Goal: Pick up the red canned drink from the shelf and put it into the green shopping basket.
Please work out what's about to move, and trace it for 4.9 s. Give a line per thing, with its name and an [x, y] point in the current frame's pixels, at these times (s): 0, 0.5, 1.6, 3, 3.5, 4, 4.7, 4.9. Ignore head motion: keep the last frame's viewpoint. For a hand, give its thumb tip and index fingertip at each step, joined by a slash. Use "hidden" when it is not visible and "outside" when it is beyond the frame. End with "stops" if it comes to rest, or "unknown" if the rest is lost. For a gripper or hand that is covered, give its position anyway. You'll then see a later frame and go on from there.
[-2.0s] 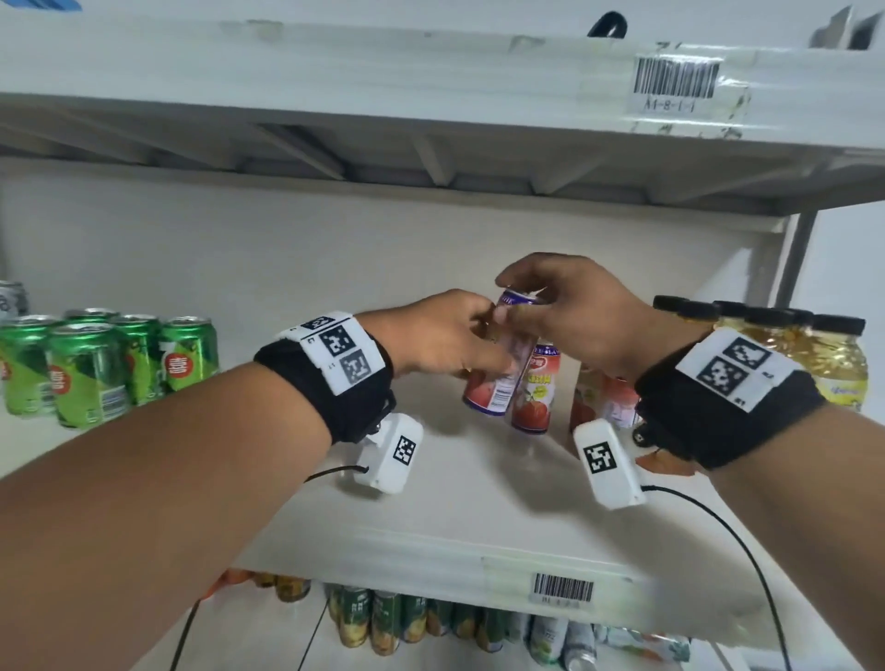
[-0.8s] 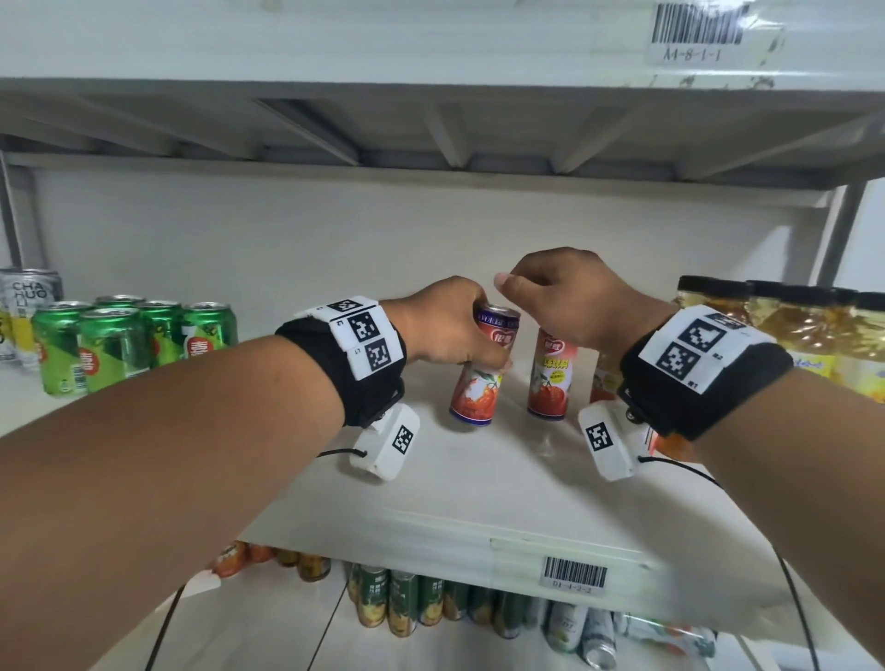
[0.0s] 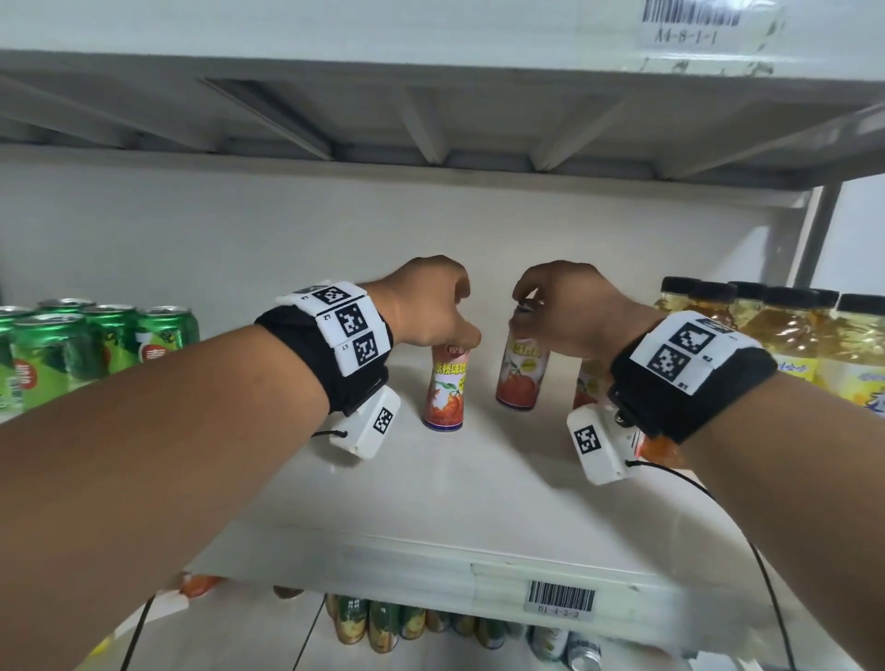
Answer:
slim red drink can: [447, 383] [452, 384] [443, 381] outside outside outside outside outside
slim red drink can: [523, 360] [531, 308] [505, 375] hidden outside outside outside outside
left hand: [480, 337]/[462, 298] [537, 318]/[519, 315] [474, 341]/[473, 307] outside/[509, 643] outside outside outside outside
right hand: [517, 314]/[517, 297] [525, 244]/[545, 221] [495, 337]/[493, 316] outside/[618, 640] outside outside outside outside

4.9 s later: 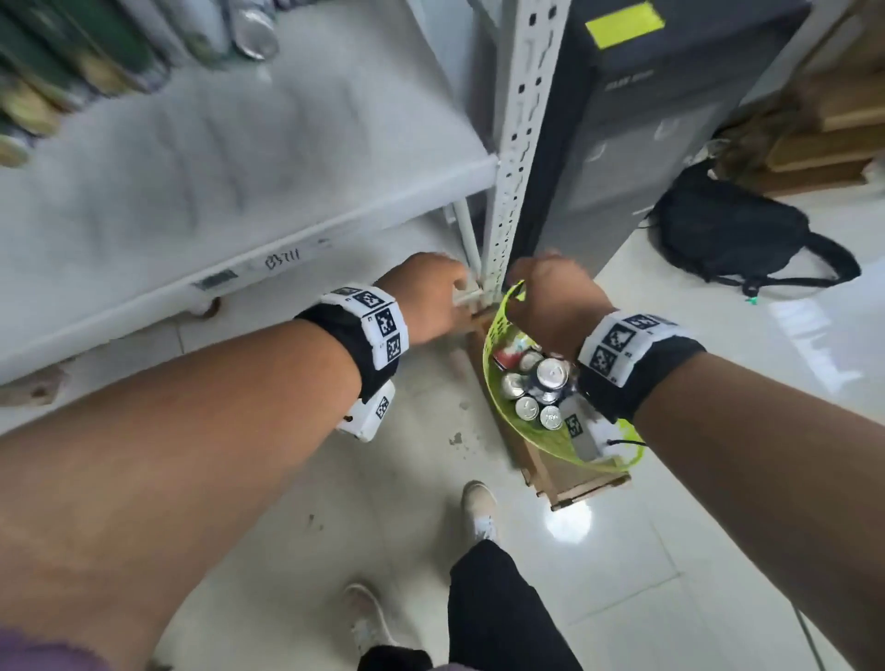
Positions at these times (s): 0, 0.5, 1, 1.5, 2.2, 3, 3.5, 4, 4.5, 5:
right hand: [512, 302]/[509, 282] outside unknown

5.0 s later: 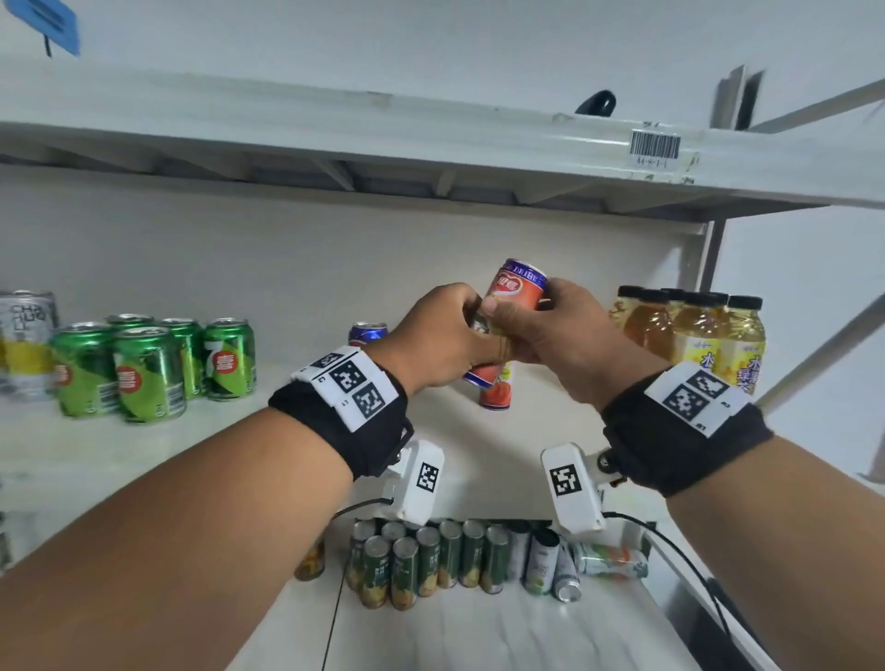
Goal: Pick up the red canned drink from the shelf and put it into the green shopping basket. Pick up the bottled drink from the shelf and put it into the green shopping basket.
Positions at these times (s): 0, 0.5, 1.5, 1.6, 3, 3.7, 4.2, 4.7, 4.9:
slim red drink can: [496, 386] [495, 382] [494, 374] [492, 374] outside outside outside hidden hidden
slim red drink can: [505, 321] [486, 350] [567, 368] [565, 371] outside outside outside hidden hidden
left hand: [522, 348]/[487, 325] [508, 368]/[478, 362] [525, 336]/[511, 307] [524, 342]/[512, 324] outside outside outside outside outside
right hand: [484, 304]/[504, 296] [475, 333]/[495, 317] [541, 349]/[544, 336] [536, 352]/[538, 340] outside outside outside outside outside

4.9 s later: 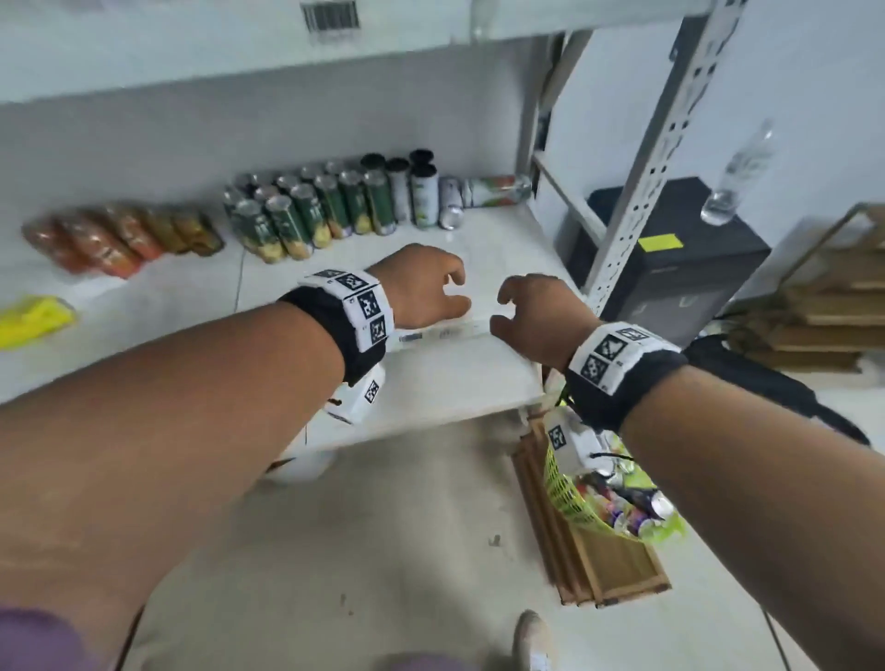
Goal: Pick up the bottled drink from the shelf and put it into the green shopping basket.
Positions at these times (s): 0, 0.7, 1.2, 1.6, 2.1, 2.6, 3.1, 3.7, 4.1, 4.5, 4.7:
left hand: [472, 300]/[461, 282] outside outside outside outside outside outside outside outside outside outside
right hand: [494, 315]/[501, 300] outside outside outside outside outside outside outside outside outside outside

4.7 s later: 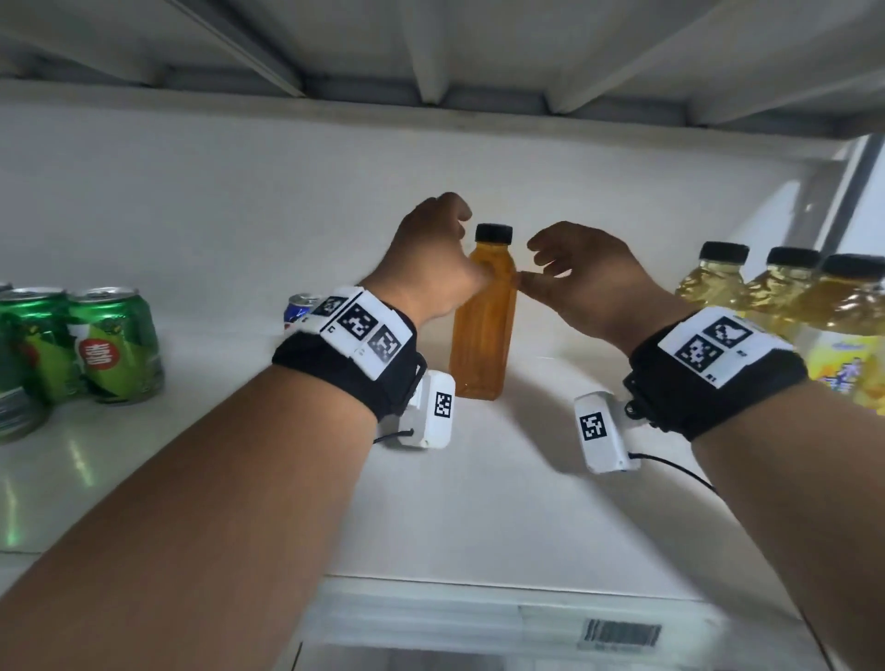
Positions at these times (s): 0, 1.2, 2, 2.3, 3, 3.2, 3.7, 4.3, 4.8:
yellow-labeled green tea bottle: [834, 349] [674, 343] [640, 335] [641, 333] [633, 334] [632, 333] [643, 339] [650, 337] [654, 337]
left hand: [492, 270]/[468, 217] [648, 349]/[631, 334] [622, 353]/[602, 335] [614, 350]/[595, 331] [603, 339]/[571, 323] [617, 331]/[567, 315] [649, 346]/[573, 330] [603, 333]/[582, 325] [570, 249]/[557, 246]
right hand: [515, 272]/[531, 247] [665, 237]/[669, 225] [625, 291]/[624, 281] [612, 300]/[626, 280] [611, 303]/[616, 286] [622, 301]/[623, 281] [630, 307]/[615, 300] [618, 297]/[632, 302] [609, 246]/[619, 245]

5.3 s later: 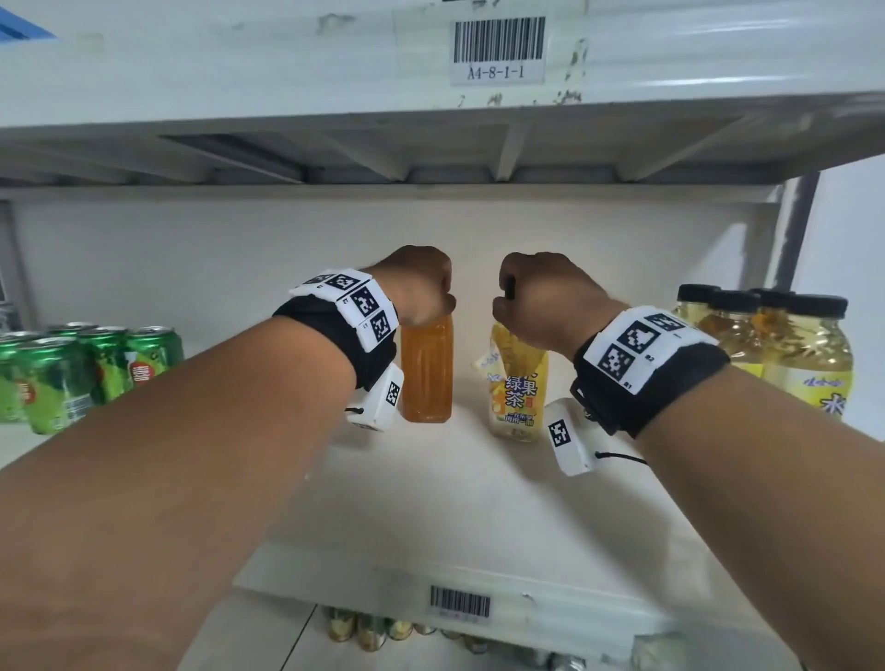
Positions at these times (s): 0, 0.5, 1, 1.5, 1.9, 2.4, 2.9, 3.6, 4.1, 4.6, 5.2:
unlabeled amber drink bottle: [427, 353] [368, 417] outside outside outside outside hidden hidden hidden hidden hidden
yellow-labeled green tea bottle: [517, 368] [480, 425] outside hidden outside outside hidden hidden hidden hidden hidden
yellow-labeled green tea bottle: [730, 339] [730, 339] [730, 339] [730, 339] [730, 339] [730, 339] [730, 339] [730, 339] [730, 339] [707, 392] [490, 354]
left hand: [451, 297]/[442, 295] [418, 351]/[409, 348] outside outside outside outside outside [441, 653]/[451, 567] [619, 404]/[601, 372] [651, 350]/[635, 333] [504, 347]/[498, 330]
right hand: [501, 297]/[509, 289] [466, 354]/[486, 348] outside unknown

